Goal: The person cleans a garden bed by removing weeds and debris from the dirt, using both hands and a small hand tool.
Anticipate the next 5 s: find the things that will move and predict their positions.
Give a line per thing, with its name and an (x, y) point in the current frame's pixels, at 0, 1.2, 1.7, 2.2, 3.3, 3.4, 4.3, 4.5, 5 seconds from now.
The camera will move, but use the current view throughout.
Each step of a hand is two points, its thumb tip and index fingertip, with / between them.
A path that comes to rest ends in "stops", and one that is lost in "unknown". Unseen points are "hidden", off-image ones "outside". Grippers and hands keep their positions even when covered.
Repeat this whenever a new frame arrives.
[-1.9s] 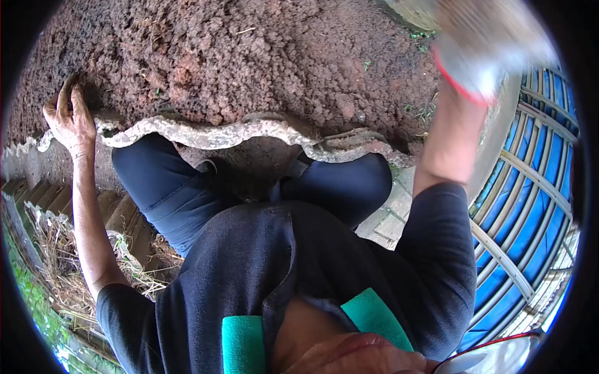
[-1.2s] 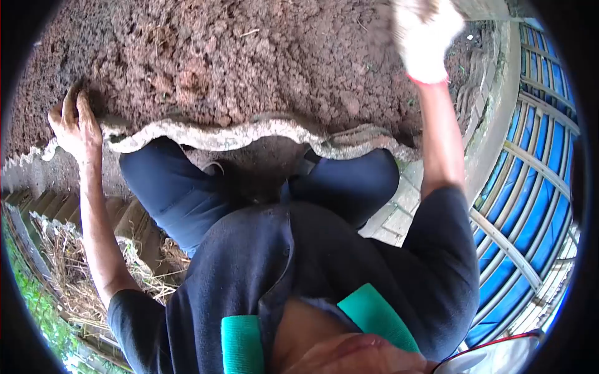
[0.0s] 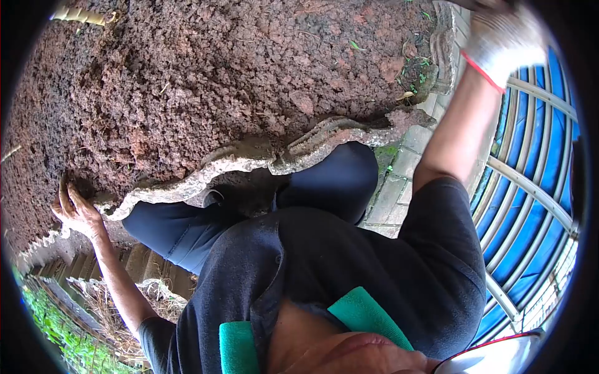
muddy metal digging blade with handle: (471, 5) (393, 29) (443, 68) (339, 35) (116, 102) (137, 91) (233, 75) (171, 103) hidden

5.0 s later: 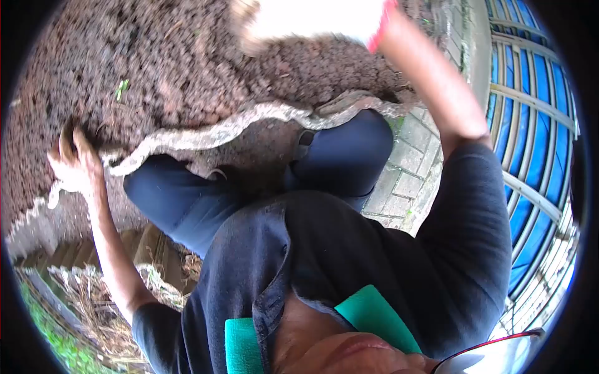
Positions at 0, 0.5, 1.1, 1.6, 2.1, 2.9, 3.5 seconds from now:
muddy metal digging blade with handle: hidden hidden (446, 77) (446, 106) (438, 101) (402, 58) hidden
left hand: (75, 127)/(67, 122) (70, 132)/(64, 126) (387, 69)/(379, 50) (382, 86)/(382, 70) (289, 77)/(289, 72) (366, 74)/(360, 67) unknown
right hand: (270, 21)/(253, 9) (414, 27)/(421, 25) (458, 95)/(451, 82) (452, 132)/(450, 116) (454, 131)/(455, 95) (442, 9)/outside unknown

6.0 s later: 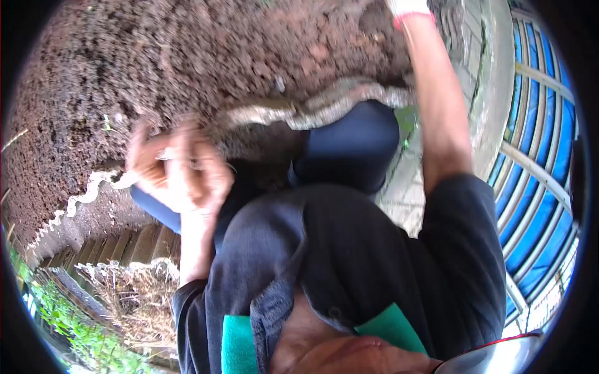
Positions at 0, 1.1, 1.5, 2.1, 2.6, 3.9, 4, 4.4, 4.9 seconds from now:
muddy metal digging blade with handle: (376, 17) (355, 21) (338, 25) (303, 37) (310, 25) hidden hidden hidden hidden
left hand: (206, 120)/(211, 99) (188, 98)/(181, 80) (74, 151)/(60, 160) (75, 154)/(60, 165) (77, 155)/(63, 164) unknown

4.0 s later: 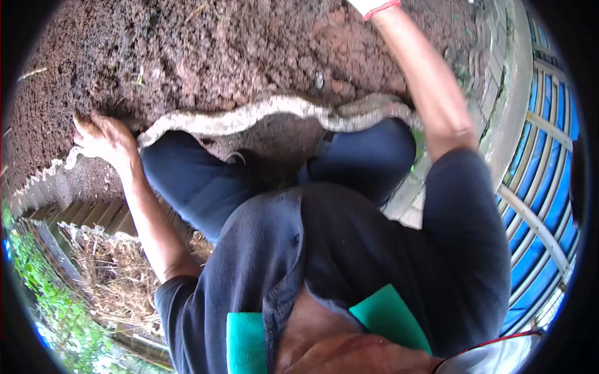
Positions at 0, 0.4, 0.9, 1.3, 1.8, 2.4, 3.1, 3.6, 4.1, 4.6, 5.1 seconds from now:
muddy metal digging blade with handle: hidden hidden hidden hidden (329, 13) (336, 8) (414, 5) (439, 24) (404, 14) (374, 9) (350, 6)

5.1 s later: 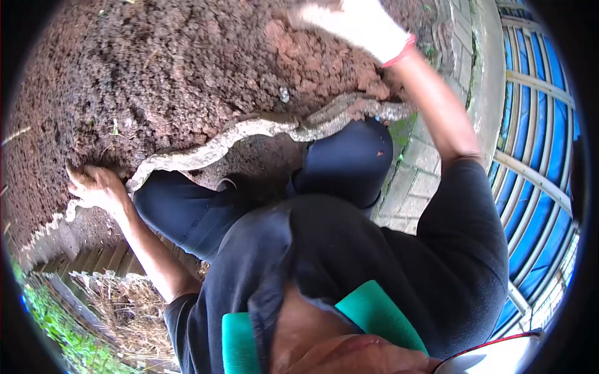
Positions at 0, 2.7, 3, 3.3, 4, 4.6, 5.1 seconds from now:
muddy metal digging blade with handle: (292, 15) hidden hidden (455, 59) (415, 126) (417, 145) (441, 100)
left hand: (86, 164)/(71, 163) (83, 166)/(73, 159) (83, 164)/(70, 162) (291, 50)/(291, 20) (402, 114)/(413, 103) (369, 102)/(360, 84) (365, 116)/(359, 85)
right hand: (302, 10)/(327, 10) outside outside (429, 46)/(437, 32) (429, 147)/(428, 141) (414, 185)/(417, 196) (429, 141)/(445, 129)

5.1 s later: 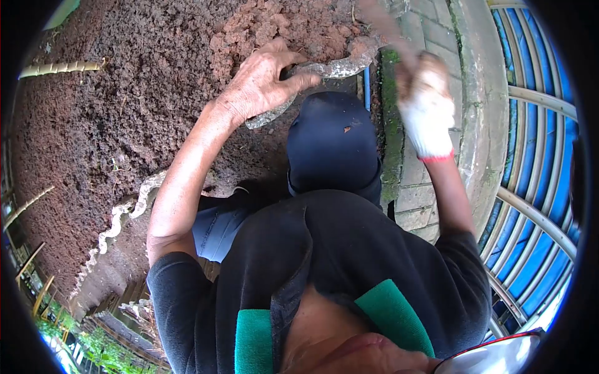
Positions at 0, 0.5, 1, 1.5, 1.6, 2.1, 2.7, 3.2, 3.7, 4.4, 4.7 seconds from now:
muddy metal digging blade with handle: (389, 33) (361, 48) (354, 45) (350, 45) (350, 46) (432, 139) (432, 146) stops
handful of reddish soil clods: hidden hidden hidden hidden hidden (265, 24) (265, 24) (265, 24) (269, 29) (268, 21) outside
left hand: (313, 82)/(300, 57) (340, 36)/(328, 30) outside/(318, 11) (314, 15)/(313, 20) (324, 17)/(324, 19) (223, 19)/(205, 7) (344, 41)/(338, 30) (249, 67)/(216, 20) (256, 70)/(222, 14) (270, 48)/(250, 19) outside
right hand: (404, 84)/(415, 63) (405, 97)/(410, 74) (380, 104)/(393, 77) (378, 91)/(392, 66) (375, 91)/(385, 76) (433, 155)/(437, 157) (393, 15)/(384, 7) outside/(276, 3) (266, 7)/(259, 12) outside/(250, 12) outside

